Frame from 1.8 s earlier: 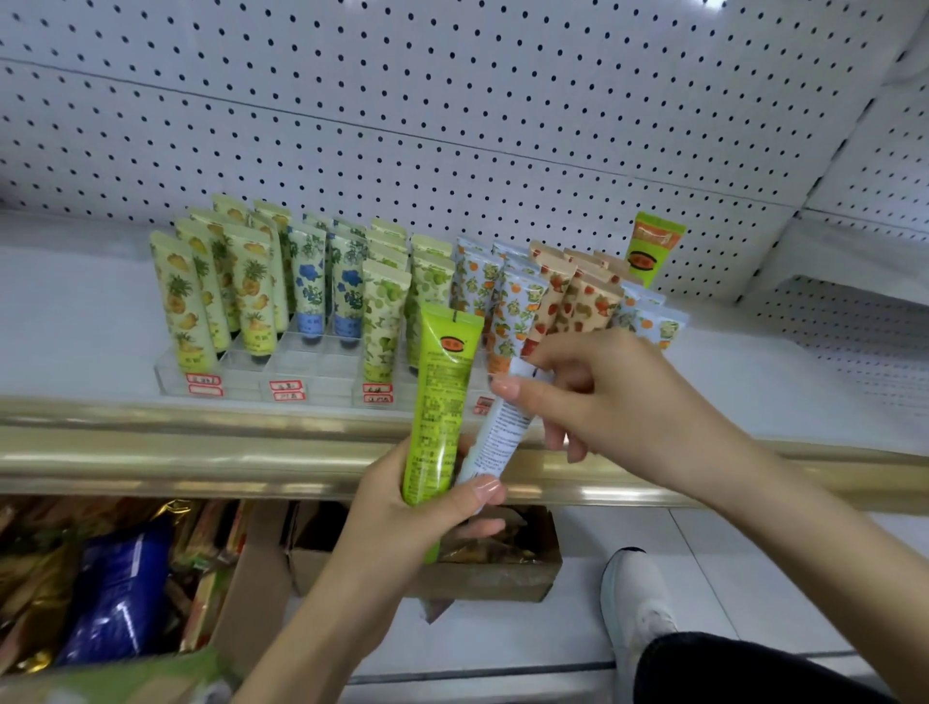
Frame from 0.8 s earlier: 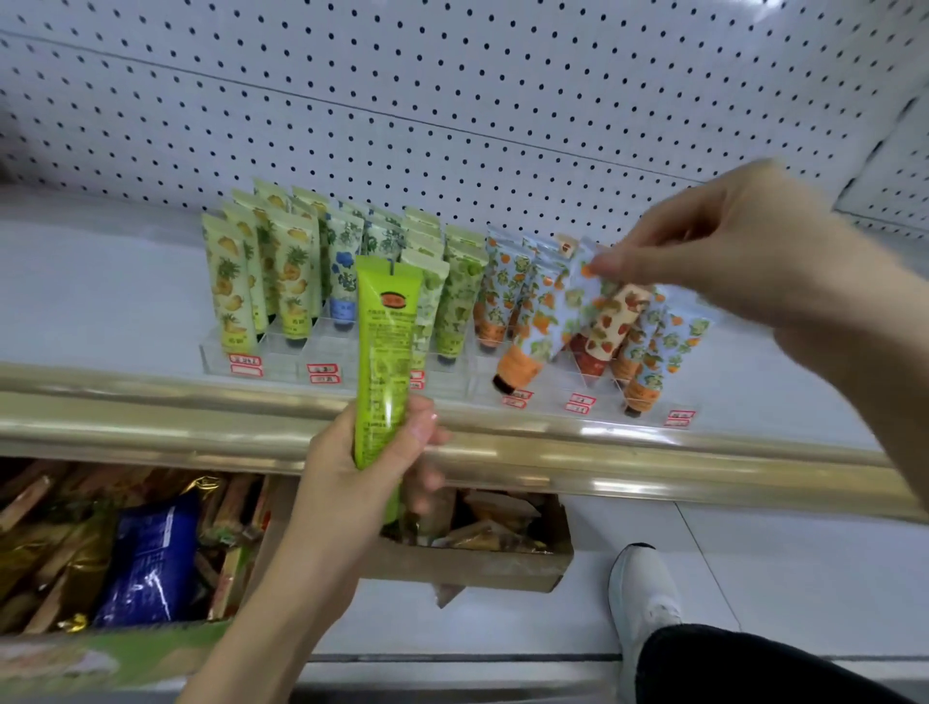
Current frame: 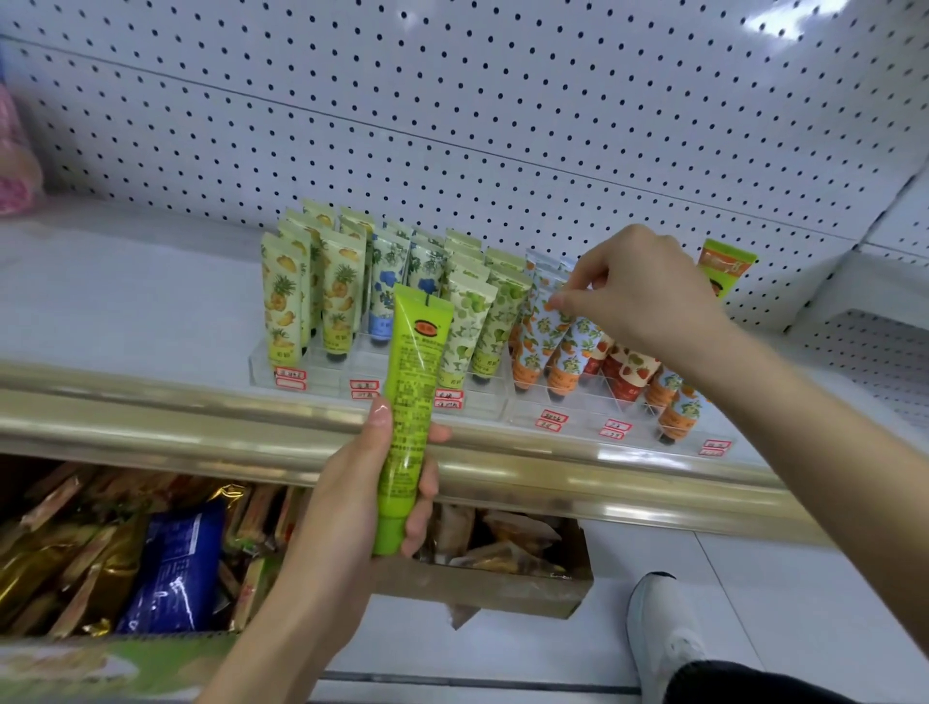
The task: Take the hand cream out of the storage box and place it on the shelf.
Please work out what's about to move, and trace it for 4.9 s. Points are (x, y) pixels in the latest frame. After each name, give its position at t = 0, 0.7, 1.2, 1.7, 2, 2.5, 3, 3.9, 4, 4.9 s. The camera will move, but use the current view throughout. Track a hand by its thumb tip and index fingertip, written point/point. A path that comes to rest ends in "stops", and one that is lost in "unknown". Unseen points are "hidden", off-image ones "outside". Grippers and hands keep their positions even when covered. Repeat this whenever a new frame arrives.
bright green hand cream tube: (409, 414) (425, 418) (447, 418) (563, 411) (723, 387) (888, 304) (773, 315) (743, 307) (744, 306) (732, 314)
left hand: (383, 401)/(456, 435) (397, 407)/(468, 437) (424, 413)/(491, 436) (579, 451)/(546, 438) (619, 426)/(635, 426) (616, 464)/(580, 408) (606, 456)/(560, 412) stops
right hand: (549, 290)/(567, 302) (550, 289)/(565, 292) (538, 294)/(538, 305) (562, 365)/(582, 403) (744, 328)/(759, 364) (899, 243)/(901, 270) (798, 265)/(786, 284) (766, 262)/(749, 283) (766, 262)/(746, 283) (748, 280)/(737, 293)

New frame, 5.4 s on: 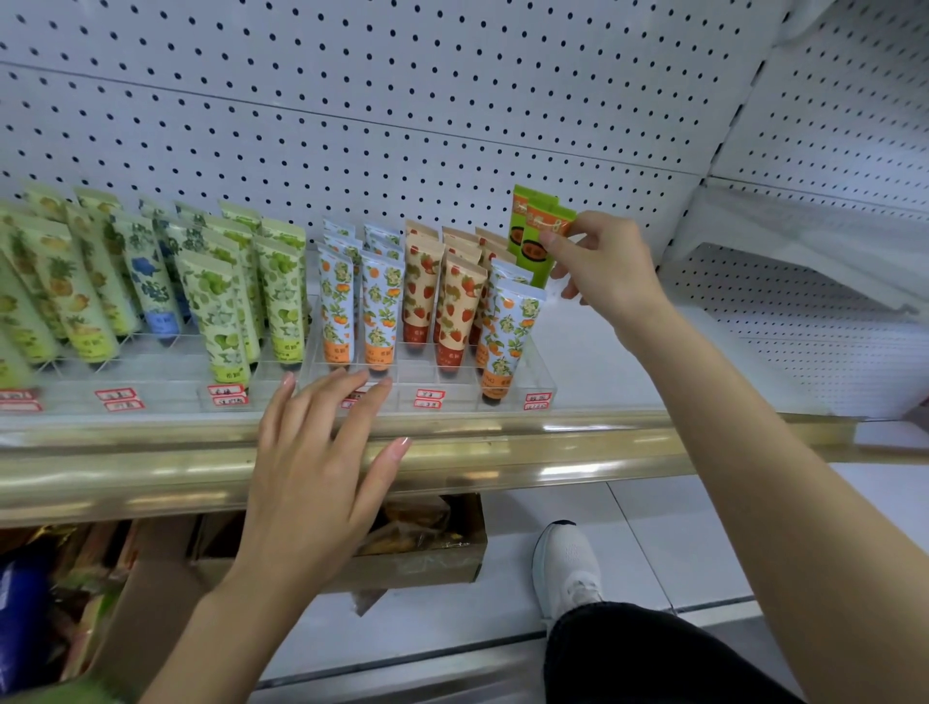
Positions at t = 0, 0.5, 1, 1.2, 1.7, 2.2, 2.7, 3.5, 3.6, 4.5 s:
left hand: (397, 424)/(376, 389) (404, 439)/(377, 389) outside/(381, 636) outside outside outside outside outside stops
right hand: (547, 225)/(546, 238) (575, 231)/(587, 226) (514, 666)/(515, 526) outside/(462, 648) outside outside outside outside outside outside

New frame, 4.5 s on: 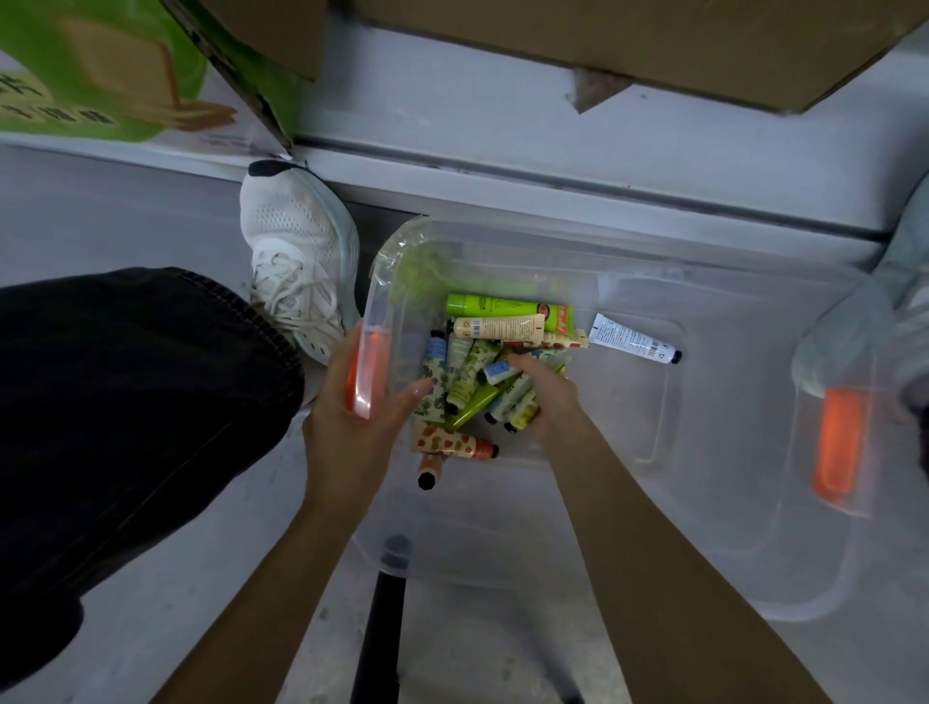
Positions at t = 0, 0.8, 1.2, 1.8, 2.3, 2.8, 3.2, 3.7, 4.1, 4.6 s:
bright green hand cream tube: (478, 402) (538, 425) (660, 363) hidden hidden hidden hidden hidden hidden hidden
yellow-green pineapple hand cream tube: (528, 405) (707, 396) outside hidden hidden hidden hidden hidden hidden hidden
blue flower hand cream tube: (509, 399) (642, 411) outside hidden hidden hidden hidden hidden hidden hidden
blue flower hand cream tube: (504, 369) (643, 352) outside hidden hidden hidden hidden hidden hidden hidden
clear plastic storage box with orange handles: (607, 411) (600, 438) stops
left hand: (429, 382)/(372, 321) (524, 348)/(510, 289) unknown
right hand: (499, 353)/(514, 366) (616, 375)/(622, 359) unknown

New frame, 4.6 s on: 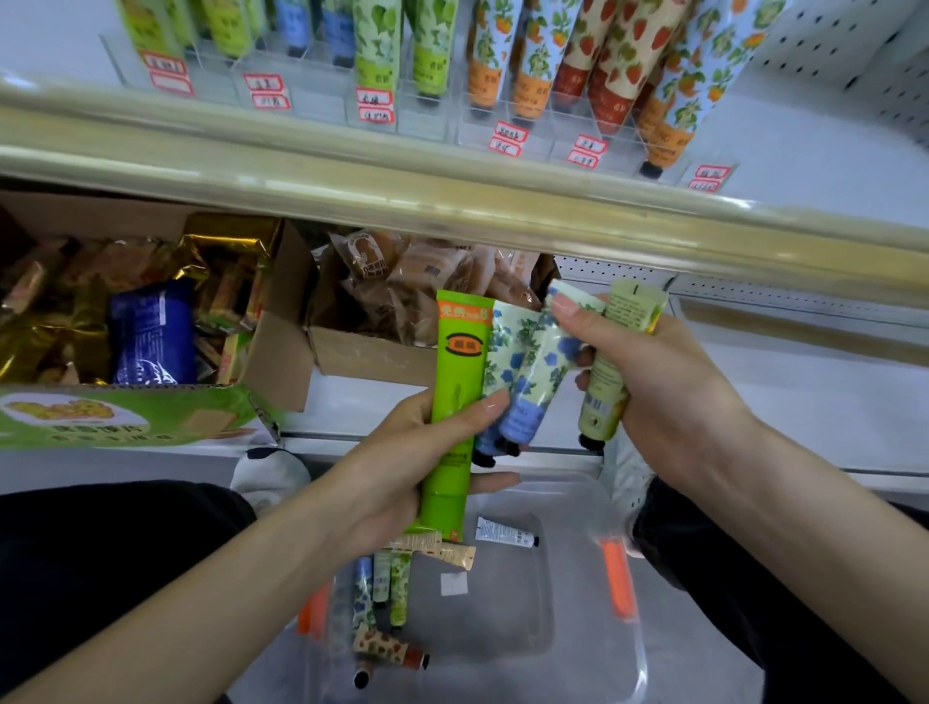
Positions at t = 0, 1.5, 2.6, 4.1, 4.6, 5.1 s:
bright green hand cream tube: (456, 409) (158, 31) outside (15, 52) (59, 31) (25, 74)
yellow-green pineapple hand cream tube: (617, 364) outside outside hidden outside outside
blue flower hand cream tube: (546, 367) outside outside outside outside outside
blue flower hand cream tube: (504, 370) hidden outside hidden outside (84, 10)
left hand: (506, 400)/(526, 395) (329, 86)/(299, 43) (16, 32)/(43, 16) (155, 75)/(158, 53) (188, 49)/(227, 51) (98, 43)/(137, 48)
right hand: (550, 307)/(555, 320) outside outside outside outside outside

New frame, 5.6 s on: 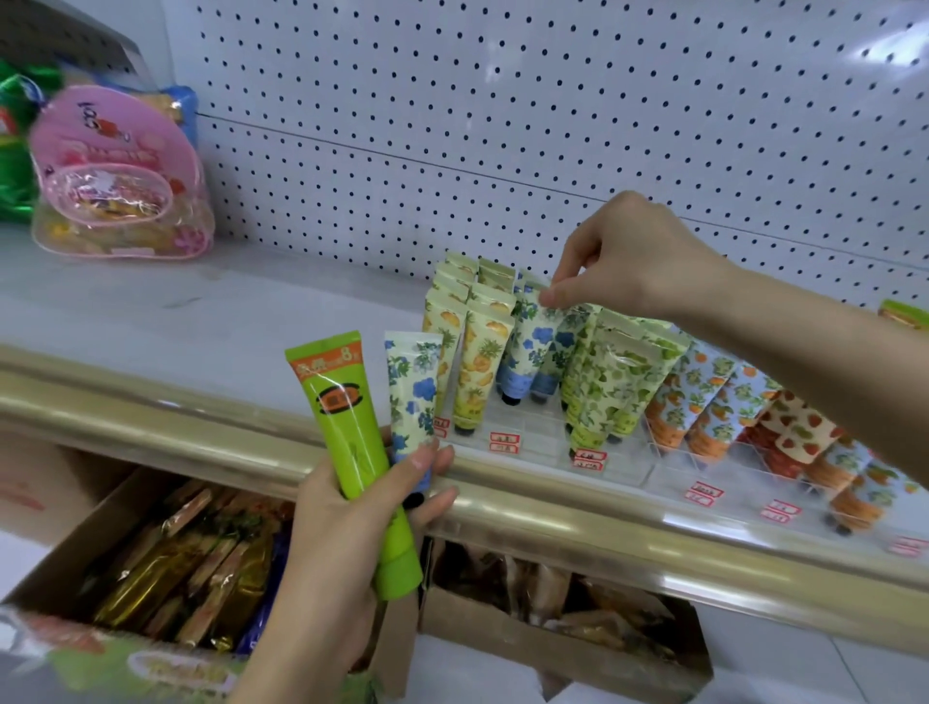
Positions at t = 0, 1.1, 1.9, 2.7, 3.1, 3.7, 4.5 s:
bright green hand cream tube: (359, 462) (373, 450) (426, 456) (418, 452) (405, 452) (409, 455) (435, 456)
blue flower hand cream tube: (528, 341) (518, 359) hidden (520, 358) stops
blue flower hand cream tube: (414, 406) (429, 397) (516, 407) (586, 352) (565, 353) (556, 365) (557, 367)
left hand: (432, 453)/(427, 426) (447, 445)/(429, 412) (519, 485)/(483, 442) (436, 415)/(462, 412) (424, 415)/(451, 420) (455, 419)/(459, 435) (461, 409)/(458, 417)
right hand: (533, 297)/(558, 300) (527, 308)/(547, 314) (520, 354)/(535, 358) (579, 296)/(611, 298) (570, 299)/(594, 299) (560, 316)/(583, 321) (566, 318)/(578, 314)

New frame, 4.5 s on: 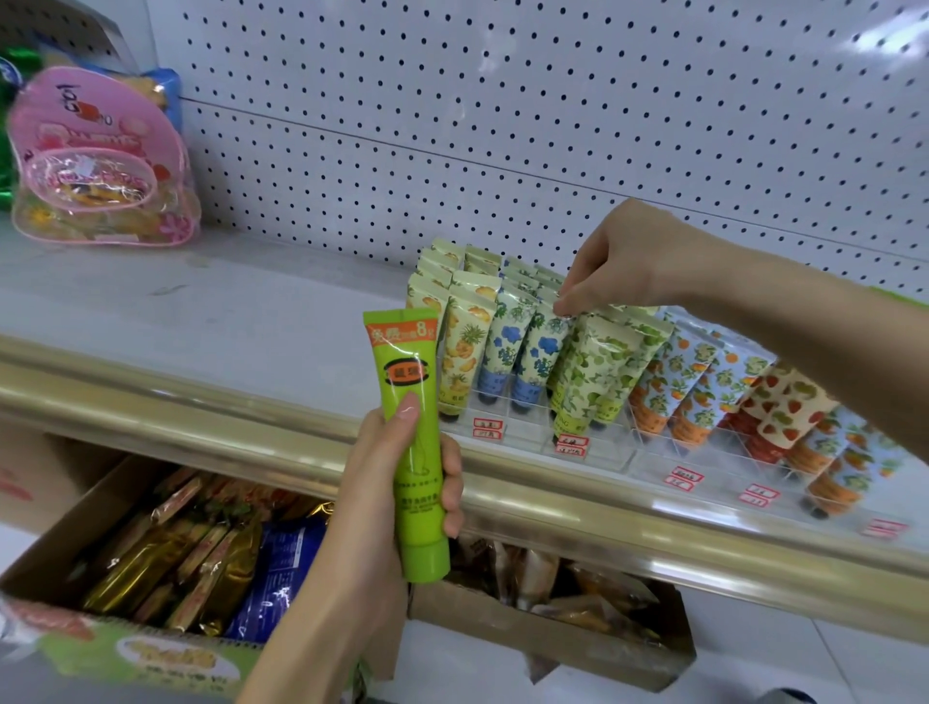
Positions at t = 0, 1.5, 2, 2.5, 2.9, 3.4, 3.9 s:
bright green hand cream tube: (414, 440) outside outside outside outside (924, 412) (923, 411)
blue flower hand cream tube: (540, 353) (561, 361) stops
left hand: (438, 392)/(439, 402) (759, 583)/(712, 491) (735, 580)/(688, 480) (735, 584)/(685, 478) (727, 585)/(677, 486) stops
right hand: (549, 303)/(561, 300) outside outside outside outside outside outside

